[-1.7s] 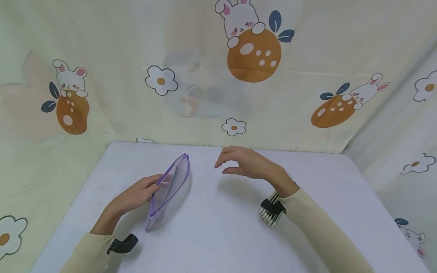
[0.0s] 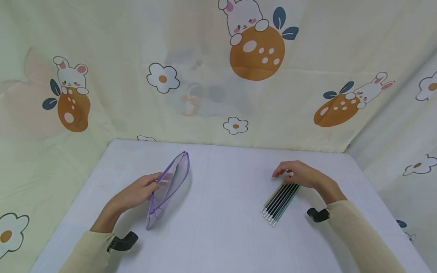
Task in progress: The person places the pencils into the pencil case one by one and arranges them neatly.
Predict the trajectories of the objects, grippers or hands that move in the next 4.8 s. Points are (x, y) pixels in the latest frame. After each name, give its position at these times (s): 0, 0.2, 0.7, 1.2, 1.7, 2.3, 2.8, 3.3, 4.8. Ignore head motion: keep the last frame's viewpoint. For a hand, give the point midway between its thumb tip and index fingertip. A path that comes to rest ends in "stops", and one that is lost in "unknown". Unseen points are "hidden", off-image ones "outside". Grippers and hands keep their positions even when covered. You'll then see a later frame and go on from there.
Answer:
yellow pencil: (274, 195) (274, 195) (269, 190) (265, 189) (267, 186) (262, 184) (253, 176) (242, 174) (197, 168)
right hand: (283, 178) (282, 179) (284, 181) (283, 182) (284, 179) (281, 177) (271, 170) (261, 167) (218, 157)

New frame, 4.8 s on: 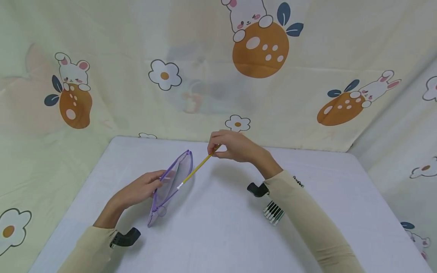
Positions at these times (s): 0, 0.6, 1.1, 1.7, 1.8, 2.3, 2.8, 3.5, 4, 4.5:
yellow pencil: (199, 167) (187, 172) (178, 180) (174, 184) stops
right hand: (220, 155) (209, 158) (199, 166) (192, 170) (192, 169) (199, 167) (221, 170) (252, 171) (273, 173) (285, 180)

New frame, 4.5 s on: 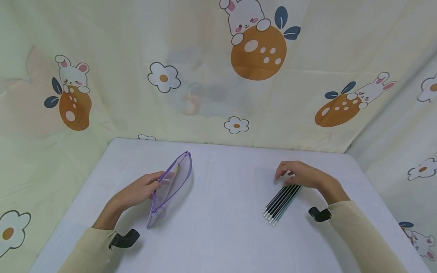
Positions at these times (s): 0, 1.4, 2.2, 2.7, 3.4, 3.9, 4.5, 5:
black pencil with white eraser: (277, 196) (273, 189) (272, 191) (271, 190) (263, 180) (252, 177) (236, 172) (225, 170)
right hand: (284, 181) (287, 182) (287, 183) (287, 182) (276, 174) (266, 169) (252, 163) (242, 160)

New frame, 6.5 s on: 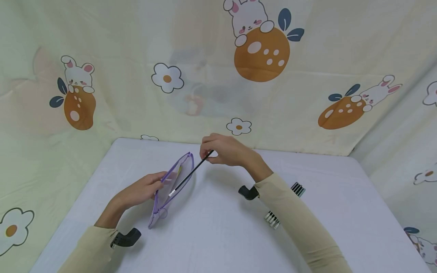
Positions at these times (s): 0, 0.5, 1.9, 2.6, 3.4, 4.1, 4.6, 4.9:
black pencil with white eraser: (191, 174) (182, 178) (174, 184) stops
right hand: (213, 160) (205, 163) (212, 161) (248, 170) (276, 179) (292, 184) stops

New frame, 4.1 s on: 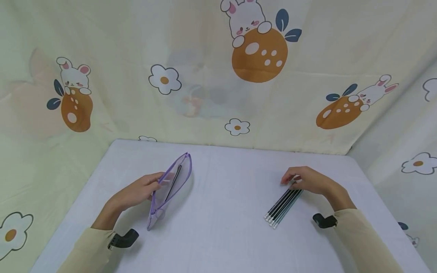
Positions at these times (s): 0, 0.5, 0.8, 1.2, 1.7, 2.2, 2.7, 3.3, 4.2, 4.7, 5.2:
dark pencil with white lettering: (280, 199) (277, 194) (273, 194) (273, 194) (271, 190) (260, 184) (244, 178) (228, 173) (196, 172) (187, 175) (178, 184)
right hand: (290, 184) (291, 185) (290, 186) (290, 186) (286, 183) (274, 177) (260, 170) (246, 164) (218, 160) (210, 161) (201, 166)

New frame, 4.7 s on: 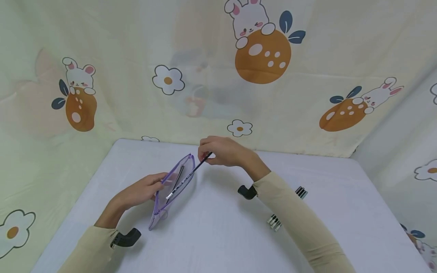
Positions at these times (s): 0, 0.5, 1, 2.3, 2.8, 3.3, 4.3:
dark pencil with white lettering: (189, 176) (180, 184) (179, 186) hidden hidden hidden hidden
right hand: (212, 162) (203, 167) (196, 173) (240, 175) (263, 180) (286, 184) (295, 191)

